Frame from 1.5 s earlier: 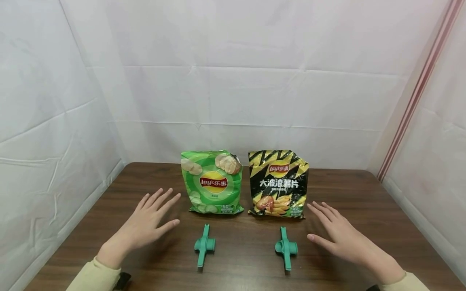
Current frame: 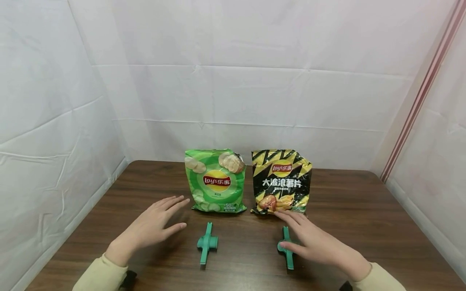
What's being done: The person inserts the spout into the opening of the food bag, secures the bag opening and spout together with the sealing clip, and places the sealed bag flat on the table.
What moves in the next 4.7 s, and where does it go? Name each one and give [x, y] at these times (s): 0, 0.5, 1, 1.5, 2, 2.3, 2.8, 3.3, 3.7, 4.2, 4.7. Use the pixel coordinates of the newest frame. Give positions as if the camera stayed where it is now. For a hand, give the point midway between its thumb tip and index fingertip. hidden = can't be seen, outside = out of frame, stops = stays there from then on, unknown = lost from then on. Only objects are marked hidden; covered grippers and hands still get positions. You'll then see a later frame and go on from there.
left hand: [186, 208] [188, 210] [190, 211] [192, 212] [194, 212] [195, 211] [197, 211] [196, 210] [195, 210] [195, 208] [194, 206]
right hand: [270, 223] [259, 225] [246, 230] [234, 231] [224, 232] [220, 233] [213, 235] [211, 238] [212, 240] [212, 238] [211, 235]

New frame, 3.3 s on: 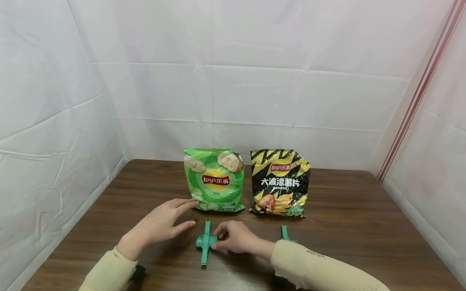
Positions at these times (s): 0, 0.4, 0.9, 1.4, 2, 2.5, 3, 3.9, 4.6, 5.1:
teal hinged sealing clip: [205, 242] [206, 243] [206, 242] [205, 239] [210, 230] [215, 222] [218, 223] [213, 217] [213, 214] [213, 219]
teal capped pour spout: [210, 242] [211, 241] [210, 242] [210, 238] [213, 229] [218, 219] [219, 218] [216, 211] [216, 208] [215, 213]
right hand: [210, 237] [211, 239] [211, 237] [210, 234] [213, 223] [216, 213] [216, 211] [210, 202] [210, 203] [209, 207]

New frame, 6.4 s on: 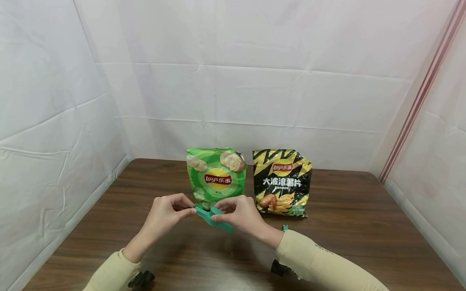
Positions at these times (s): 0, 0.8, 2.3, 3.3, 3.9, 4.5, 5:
teal hinged sealing clip: [213, 220] [211, 223] [213, 238] stops
teal capped pour spout: [215, 213] [214, 217] [215, 220] [229, 213] [232, 210] [234, 209] [238, 206]
left hand: [193, 206] [190, 213] [190, 225] [187, 231] [186, 235] [188, 216] [185, 188]
right hand: [210, 209] [208, 213] [212, 214] [225, 206] [229, 204] [231, 202] [236, 200]

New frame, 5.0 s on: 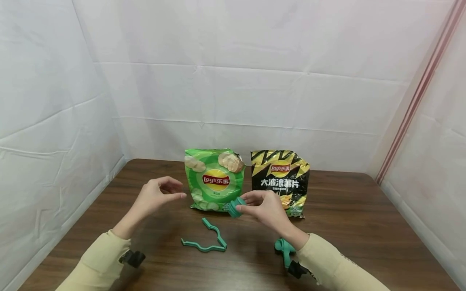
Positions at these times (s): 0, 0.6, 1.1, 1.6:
teal capped pour spout: [236, 207] [239, 206] [239, 203] [240, 197]
left hand: [183, 188] [183, 157] [190, 154] [187, 159]
right hand: [234, 201] [236, 199] [237, 197] [237, 192]

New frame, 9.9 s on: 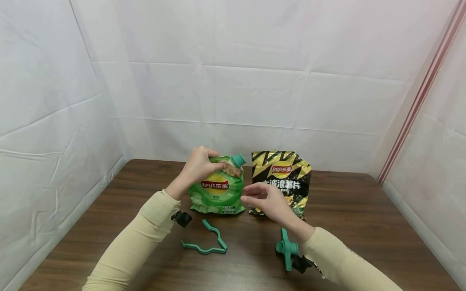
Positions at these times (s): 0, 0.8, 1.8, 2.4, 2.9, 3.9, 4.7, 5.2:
teal hinged sealing clip: [208, 241] [208, 241] [208, 241] [208, 241] [206, 241] [223, 228] [242, 205] [250, 189]
right hand: [238, 192] [224, 218] [213, 240] [216, 246] [217, 245] [232, 234] [252, 218] [257, 203]

